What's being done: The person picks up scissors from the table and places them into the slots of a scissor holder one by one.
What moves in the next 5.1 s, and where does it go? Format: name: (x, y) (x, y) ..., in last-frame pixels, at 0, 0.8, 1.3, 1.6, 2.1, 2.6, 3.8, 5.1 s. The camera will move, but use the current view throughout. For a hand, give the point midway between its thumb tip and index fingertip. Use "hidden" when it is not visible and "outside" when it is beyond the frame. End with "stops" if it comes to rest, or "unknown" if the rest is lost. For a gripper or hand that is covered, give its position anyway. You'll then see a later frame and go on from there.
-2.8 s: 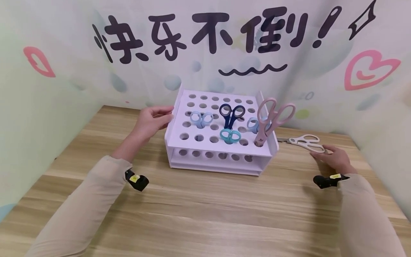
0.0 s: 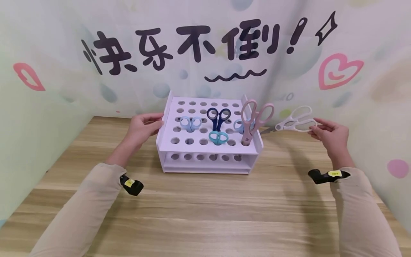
white scissors: (288, 124) (294, 132) (289, 140) (277, 146) (253, 143) (223, 140) (198, 111) (189, 133)
right hand: (311, 123) (321, 121) (320, 125) (306, 128) (277, 126) (245, 118) (217, 88) (202, 110)

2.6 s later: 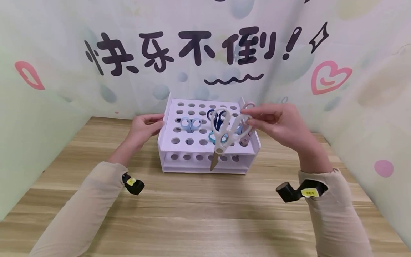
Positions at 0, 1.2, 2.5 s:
white scissors: (223, 140) (201, 112) (191, 133)
right hand: (245, 119) (219, 90) (203, 111)

